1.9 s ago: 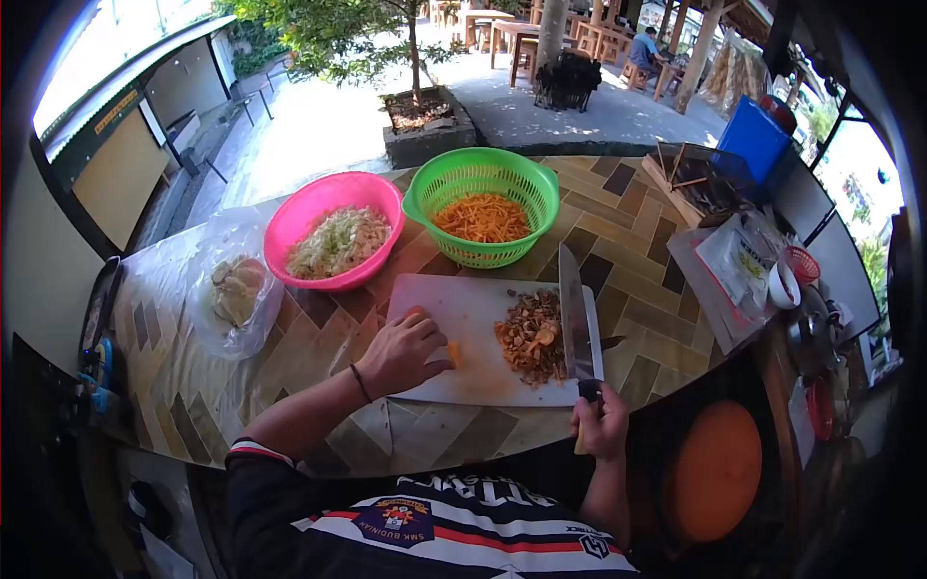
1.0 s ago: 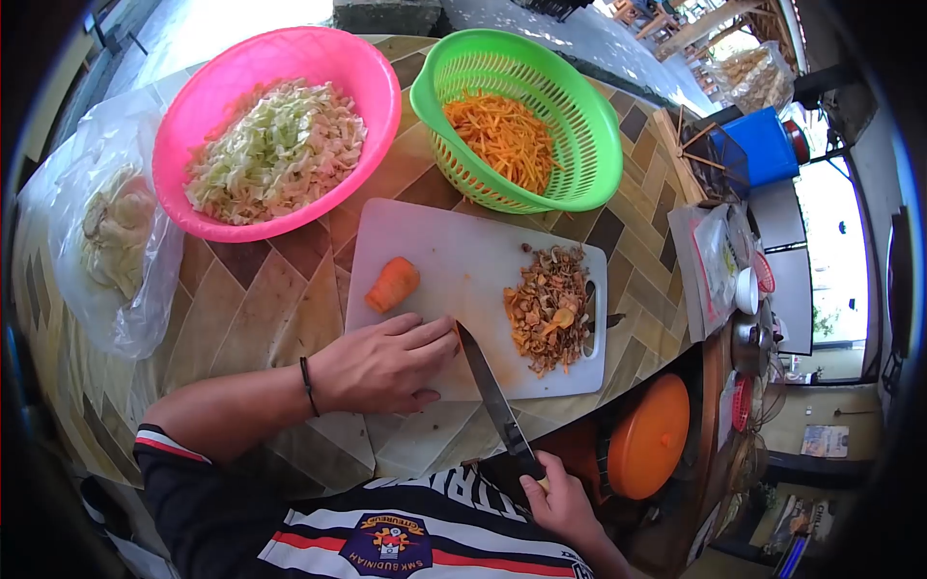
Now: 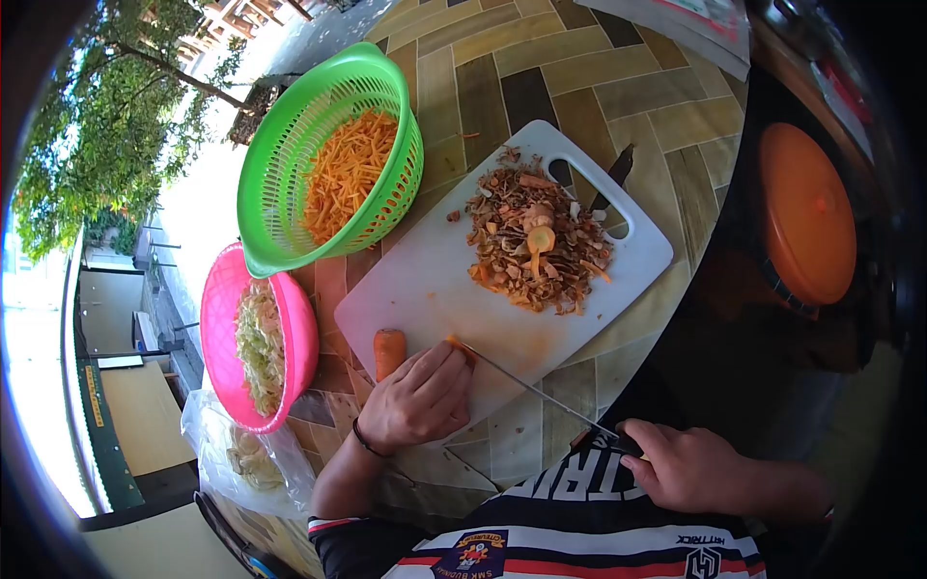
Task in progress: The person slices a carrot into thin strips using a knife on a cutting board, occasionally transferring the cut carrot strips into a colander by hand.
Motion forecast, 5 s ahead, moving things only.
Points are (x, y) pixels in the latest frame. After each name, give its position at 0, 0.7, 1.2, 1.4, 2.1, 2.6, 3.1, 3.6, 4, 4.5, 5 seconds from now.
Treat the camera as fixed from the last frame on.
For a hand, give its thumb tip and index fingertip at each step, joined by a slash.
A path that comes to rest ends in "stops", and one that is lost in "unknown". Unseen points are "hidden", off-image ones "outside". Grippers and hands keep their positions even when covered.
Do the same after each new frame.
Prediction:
right hand: (629, 467)/(632, 432) (609, 477)/(615, 434) (606, 472)/(610, 432) (605, 469)/(611, 430) (618, 472)/(625, 443) (614, 473)/(622, 439) (603, 469)/(612, 430) (599, 467)/(606, 430) (624, 472)/(615, 433) (609, 463)/(610, 426) (615, 471)/(622, 436)

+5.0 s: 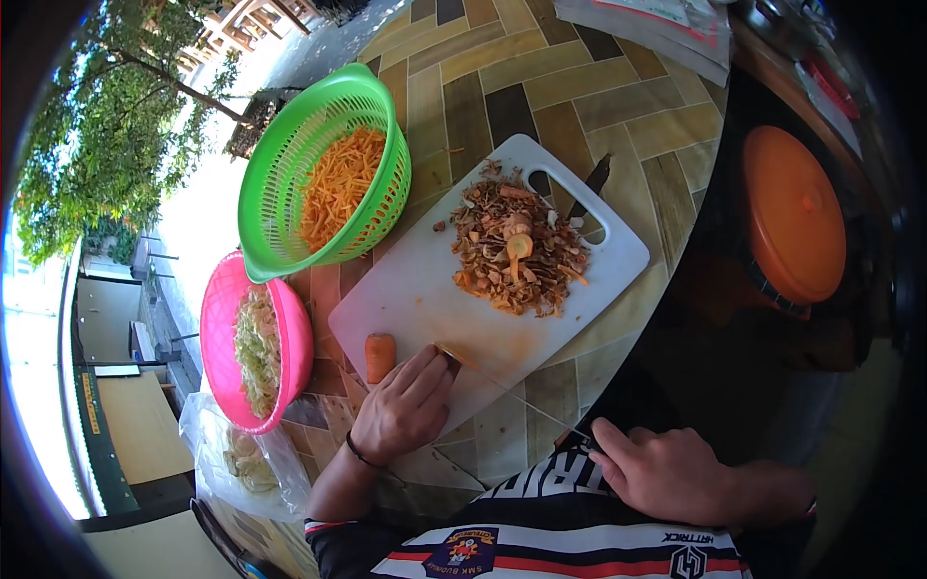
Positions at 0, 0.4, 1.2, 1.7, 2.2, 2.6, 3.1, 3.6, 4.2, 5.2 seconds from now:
right hand: (596, 467)/(602, 432) (597, 467)/(603, 434) (584, 464)/(588, 429) (601, 463)/(605, 427) (603, 460)/(611, 426) (605, 463)/(613, 430) (608, 459)/(621, 432) (614, 450)/(625, 432) (599, 460)/(608, 436) (584, 449)/(589, 413)

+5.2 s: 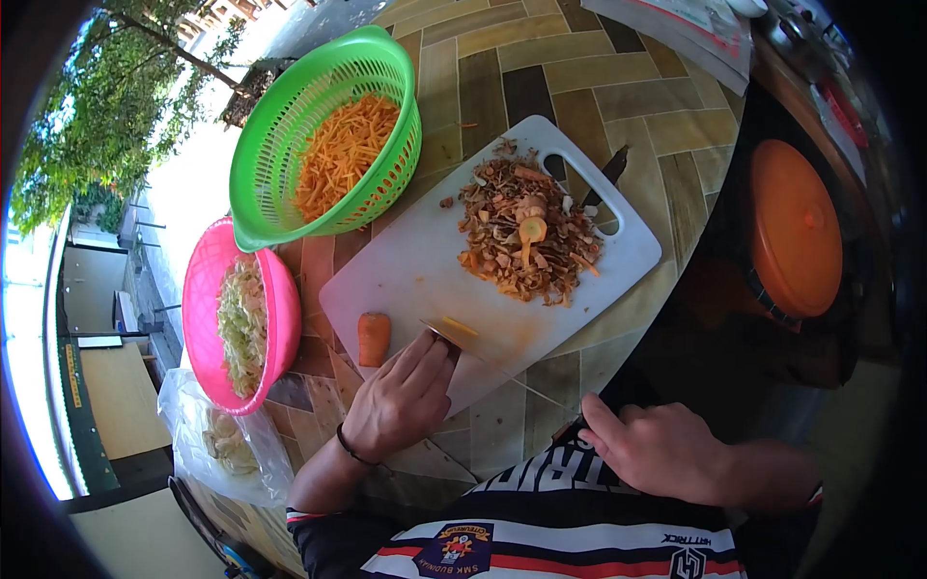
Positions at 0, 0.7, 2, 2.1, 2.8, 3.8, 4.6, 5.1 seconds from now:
right hand: (586, 446)/(592, 409) (595, 451)/(606, 417) (597, 460)/(607, 427) (597, 461)/(608, 428) (590, 464)/(598, 428) (593, 460)/(612, 437) (595, 462)/(605, 427) (574, 450)/(585, 420)

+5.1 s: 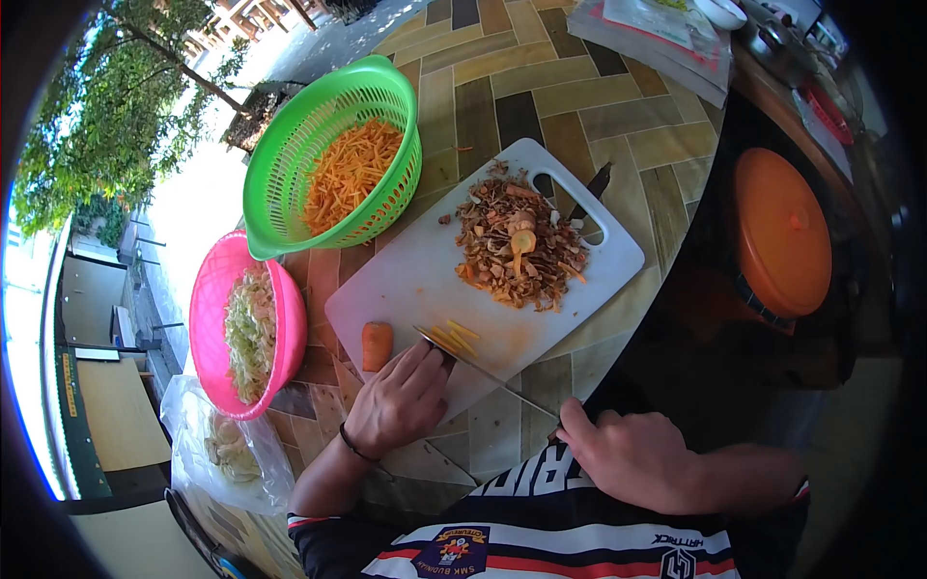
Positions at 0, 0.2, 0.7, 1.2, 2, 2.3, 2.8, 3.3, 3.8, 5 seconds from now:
kitchen knife with black handle: (503, 384) (517, 391) (516, 383) (520, 386) (509, 389) (508, 384) (510, 374) (510, 385) (515, 386) (561, 384)
left hand: (432, 396)/(449, 360) (432, 394)/(449, 356) (435, 391)/(449, 357) (433, 390)/(447, 360) (434, 393)/(447, 358) (434, 392)/(446, 358) (434, 390)/(443, 361) (434, 391)/(443, 361) (431, 389)/(444, 363) (417, 388)/(429, 371)
right hand: (568, 445)/(578, 417) (590, 454)/(603, 431) (586, 451)/(604, 431) (589, 454)/(611, 438) (571, 453)/(590, 431) (570, 445)/(585, 426) (578, 438)/(592, 417) (583, 449)/(597, 427) (586, 447)/(599, 425) (640, 442)/(657, 422)

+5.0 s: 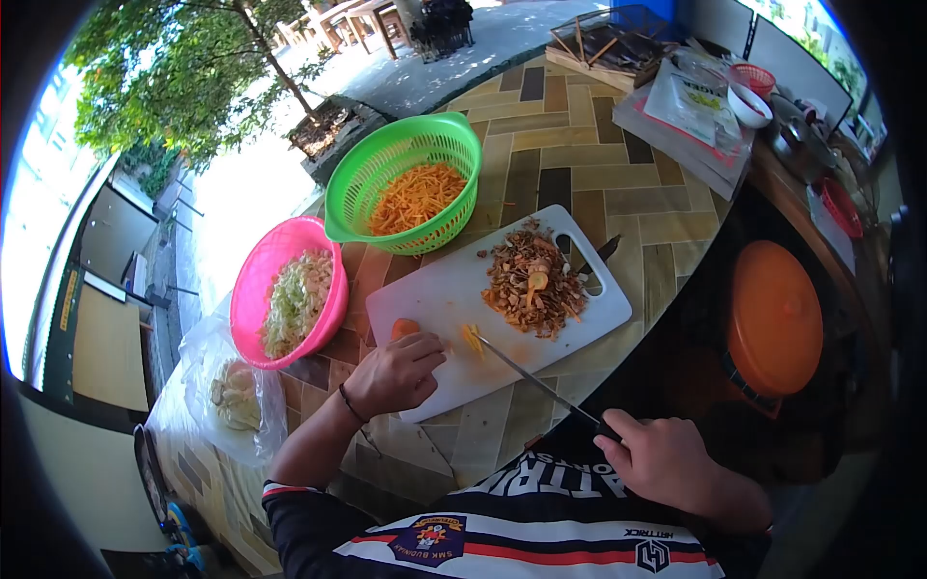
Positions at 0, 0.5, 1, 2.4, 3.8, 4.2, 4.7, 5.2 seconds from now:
kitchen knife with black handle: (545, 386) (531, 350) (549, 351) (577, 345) (575, 354) (581, 352) (568, 369) (539, 385)
small flat carrot piece: hidden (411, 381) hidden hidden hidden hidden (451, 368) (449, 368)
left hand: (429, 374)/(443, 362) (432, 363)/(436, 342) (450, 366)/(454, 356) (450, 362)/(452, 353) (446, 343)/(446, 334) (455, 353)/(458, 345) (456, 391)/(460, 377) (454, 395)/(456, 372)
right hand: (601, 446)/(618, 434) (604, 381)/(598, 347) (622, 362)/(608, 329) (644, 367)/(641, 338) (644, 370)/(646, 342) (648, 375)/(654, 349) (635, 401)/(637, 376) (602, 419)/(586, 382)

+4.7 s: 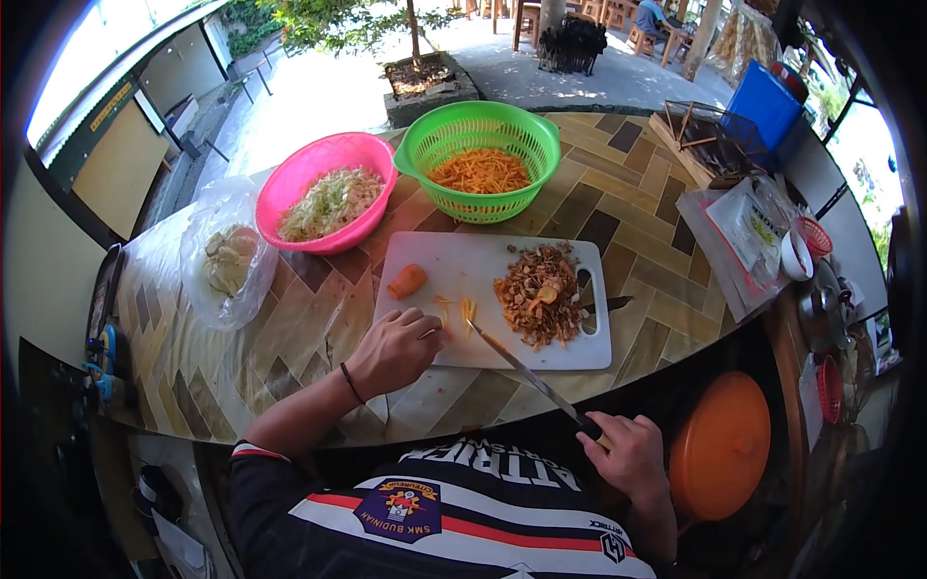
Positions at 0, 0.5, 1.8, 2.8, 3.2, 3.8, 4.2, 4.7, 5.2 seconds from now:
kitchen knife with black handle: (536, 381) (506, 380) (486, 379) (477, 368) (501, 380) (518, 381) (522, 378) (523, 379) (530, 382)
small flat carrot piece: (439, 327) (435, 327) (435, 319) (394, 322) stops
left hand: (432, 350)/(442, 339) (428, 352)/(441, 333) (418, 356)/(442, 331) (423, 359)/(444, 330) (422, 344)/(436, 321) (449, 348)/(448, 338) (456, 346)/(459, 330) (443, 316)/(443, 308) (457, 363)/(469, 354)
right hand: (577, 438)/(590, 417) (544, 437)/(546, 399) (519, 442)/(524, 404) (505, 432)/(513, 398) (555, 454)/(557, 418) (567, 435)/(567, 398) (572, 432)/(572, 396) (581, 435)/(578, 398) (581, 433)/(579, 397)

